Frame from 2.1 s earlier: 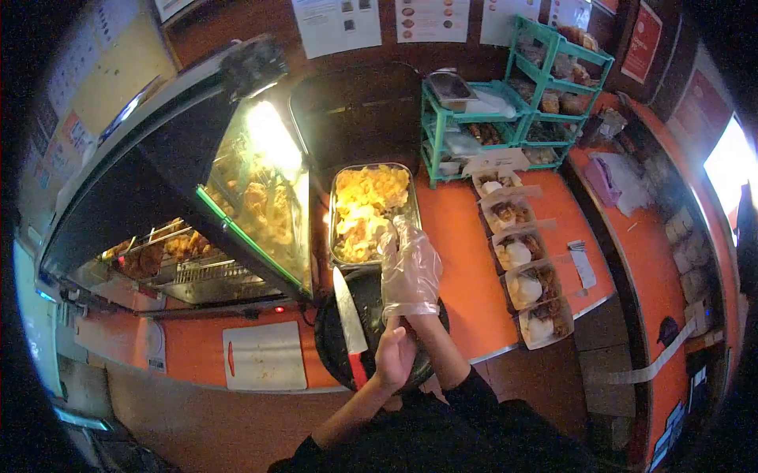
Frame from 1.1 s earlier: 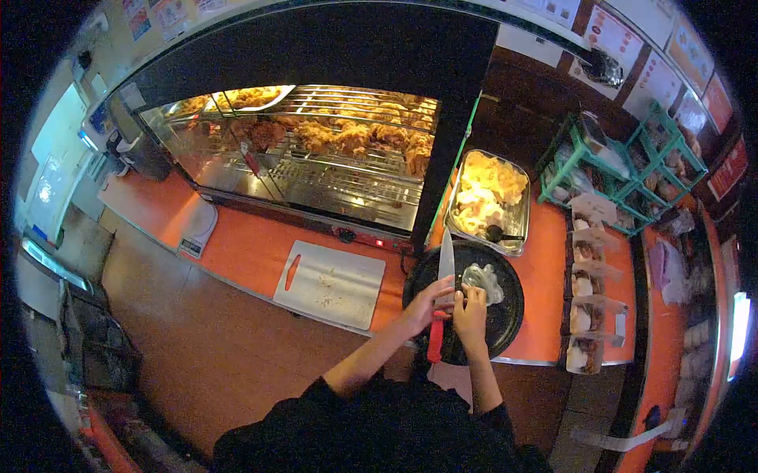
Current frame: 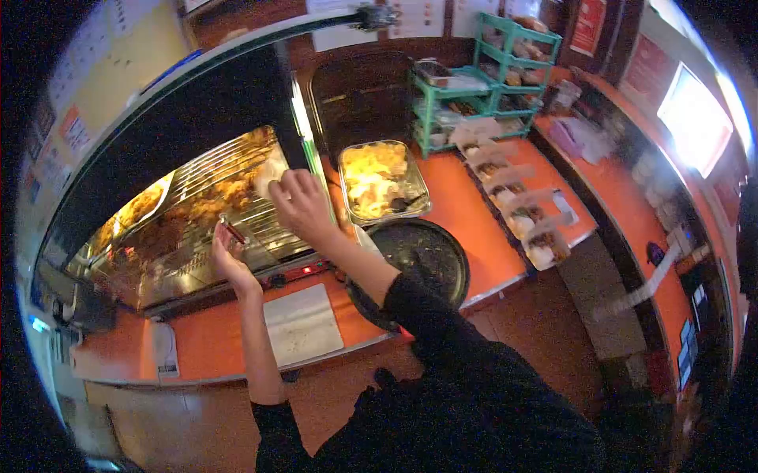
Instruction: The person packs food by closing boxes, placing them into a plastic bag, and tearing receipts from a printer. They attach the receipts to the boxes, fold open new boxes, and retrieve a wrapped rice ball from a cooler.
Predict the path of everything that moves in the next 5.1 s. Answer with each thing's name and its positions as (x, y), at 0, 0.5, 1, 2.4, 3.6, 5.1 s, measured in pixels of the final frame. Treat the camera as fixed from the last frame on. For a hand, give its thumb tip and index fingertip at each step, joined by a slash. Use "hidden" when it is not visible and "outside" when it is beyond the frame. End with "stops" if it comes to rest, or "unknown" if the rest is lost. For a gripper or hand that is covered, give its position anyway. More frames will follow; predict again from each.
orange Mang Katsu takeout box: (546, 250) (546, 250) (540, 248) (558, 222) (550, 222) (557, 218)
orange Mang Katsu takeout box: (526, 219) (526, 219) (526, 219) (516, 224) (509, 221) (509, 221)
clear plastic glove: (271, 175) (294, 191) (301, 188) stops
left hand: (214, 240)/(218, 222) (278, 223)/(280, 204) (531, 267)/(522, 273) (514, 245)/(507, 243) (547, 235)/(538, 245) (539, 216)/(536, 217)
right hand: (280, 198)/(277, 188) (392, 211)/(400, 192) (558, 231)/(556, 231) (571, 234)/(571, 239) (557, 215)/(558, 217) (551, 202)/(548, 200)

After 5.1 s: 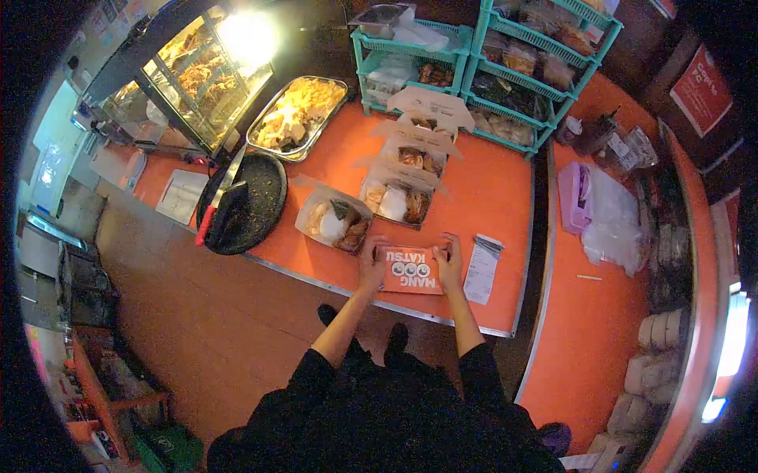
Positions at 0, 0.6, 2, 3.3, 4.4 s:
orange Mang Katsu takeout box: (411, 268) (449, 253) (447, 215) stops
orange Mang Katsu takeout box: (334, 220) (333, 221) (319, 250) (329, 247) (329, 258)
left hand: (386, 245)/(387, 244) (375, 221)/(368, 213) (280, 261)/(278, 253) (287, 256)/(284, 248) (302, 227)/(301, 225)
right hand: (435, 246)/(437, 241) (429, 246)/(466, 232) (343, 249)/(352, 239) (344, 253)/(353, 239) (317, 274)/(312, 246)

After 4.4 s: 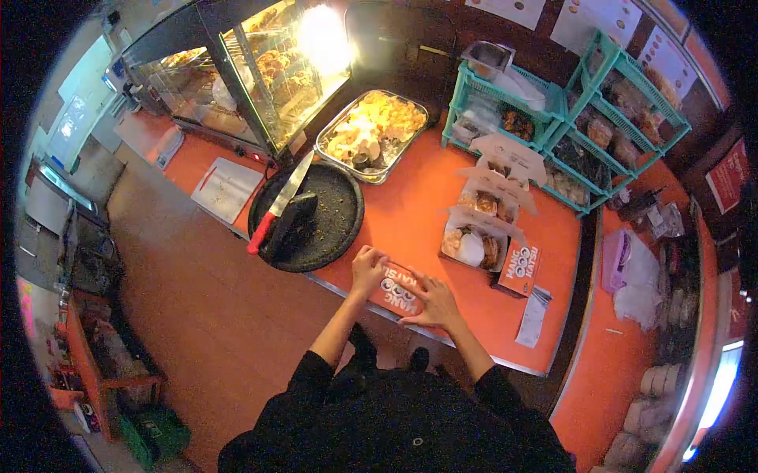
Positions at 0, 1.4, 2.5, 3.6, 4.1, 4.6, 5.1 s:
orange Mang Katsu takeout box: (400, 291) (414, 196) stops
orange Mang Katsu takeout box: (475, 245) (421, 274) (422, 272) (376, 249) stops
orange Mang Katsu takeout box: (490, 202) (490, 202) (490, 202) (481, 207) (454, 253) (432, 268) (437, 271)
left hand: (381, 257)/(380, 255) (395, 276)/(381, 267) (402, 252)/(402, 241) (402, 256)/(380, 226) (439, 283)/(435, 270) (418, 290)/(402, 292) (411, 292)/(401, 278)
right hand: (402, 312)/(403, 285) (445, 277)/(469, 267) (452, 261)/(453, 254) (507, 193)/(516, 169) (477, 270)/(488, 250) (459, 271)/(469, 273) (473, 280)/(474, 275)

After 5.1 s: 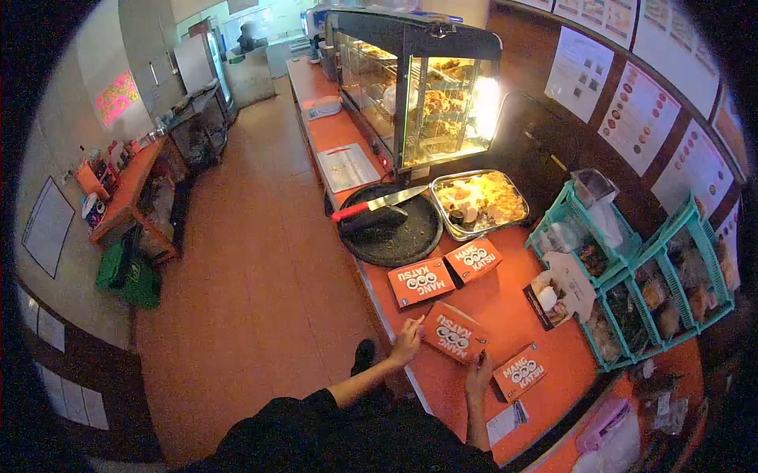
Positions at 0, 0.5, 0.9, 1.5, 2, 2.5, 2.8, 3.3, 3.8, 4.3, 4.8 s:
orange Mang Katsu takeout box: (454, 333) (458, 331) (459, 329) (461, 329) (461, 327) (459, 329) (458, 330) (456, 331) (468, 248) (473, 253) (473, 253)
orange Mang Katsu takeout box: (557, 294) (557, 294) (557, 294) (557, 294) (557, 294) (557, 294) (557, 294) (557, 294) (557, 294) (555, 296) (529, 292)
left hand: (423, 327)/(424, 313) (429, 326)/(421, 303) (435, 320)/(426, 313) (433, 314)/(434, 305) (454, 301)/(459, 291) (453, 298)/(455, 298) (451, 300)/(452, 296) (456, 309)/(455, 302) (437, 289)/(437, 284) (463, 325)/(469, 320) (498, 343)/(508, 316)
right hand: (475, 354)/(479, 353) (467, 361)/(490, 351) (469, 352)/(481, 349) (473, 350)/(478, 346) (491, 321)/(494, 317) (488, 325)/(489, 326) (484, 324)/(486, 324) (449, 355)/(464, 311) (468, 259)/(481, 227) (584, 299)/(594, 303) (533, 310)/(556, 282)

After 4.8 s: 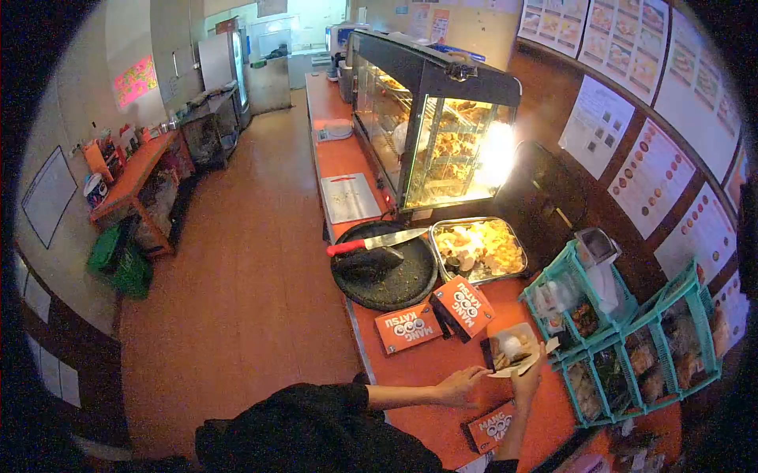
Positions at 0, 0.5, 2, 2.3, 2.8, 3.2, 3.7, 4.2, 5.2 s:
orange Mang Katsu takeout box: (515, 351) (457, 382) (439, 380) (441, 380) (439, 383) (436, 383) (427, 389) (463, 318) (470, 293)
left hand: (477, 398)/(491, 374) (430, 381)/(434, 374) (411, 373)/(414, 361) (412, 372)/(412, 363) (432, 361)/(435, 356) (432, 358)/(435, 356) (432, 370)/(436, 358) (391, 343)/(392, 337) (399, 414)/(422, 389)
right hand: (517, 369)/(544, 344) (477, 395)/(497, 393) (455, 401)/(458, 407) (465, 401)/(475, 397) (467, 382)/(468, 385) (466, 378)/(469, 377) (418, 403)/(440, 375) (450, 346)/(466, 302) outside

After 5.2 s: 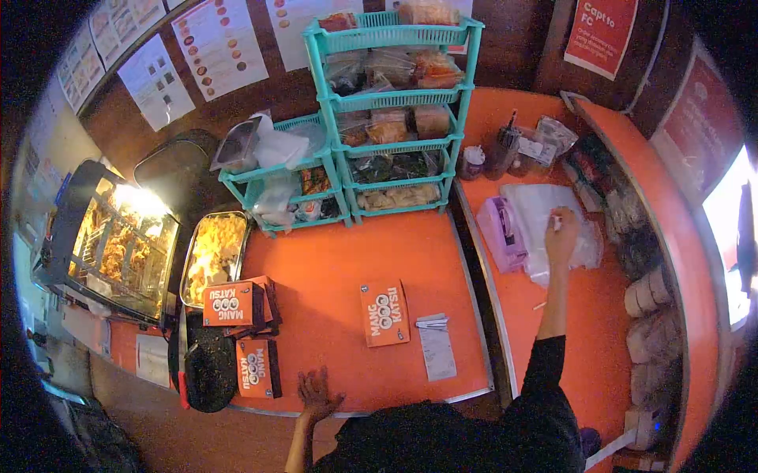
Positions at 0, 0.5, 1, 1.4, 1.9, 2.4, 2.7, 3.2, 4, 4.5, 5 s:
translucent plastic bag: (557, 229) hidden hidden hidden hidden hidden hidden hidden (462, 325) outside outside
right hand: (555, 220)/(556, 216) (384, 124)/(385, 121) (340, 127)/(341, 122) (349, 129)/(351, 124) (369, 139)/(371, 133) (369, 136)/(375, 130) (355, 155)/(363, 145) (342, 144)/(352, 132) (345, 303)/(365, 268) outside outside

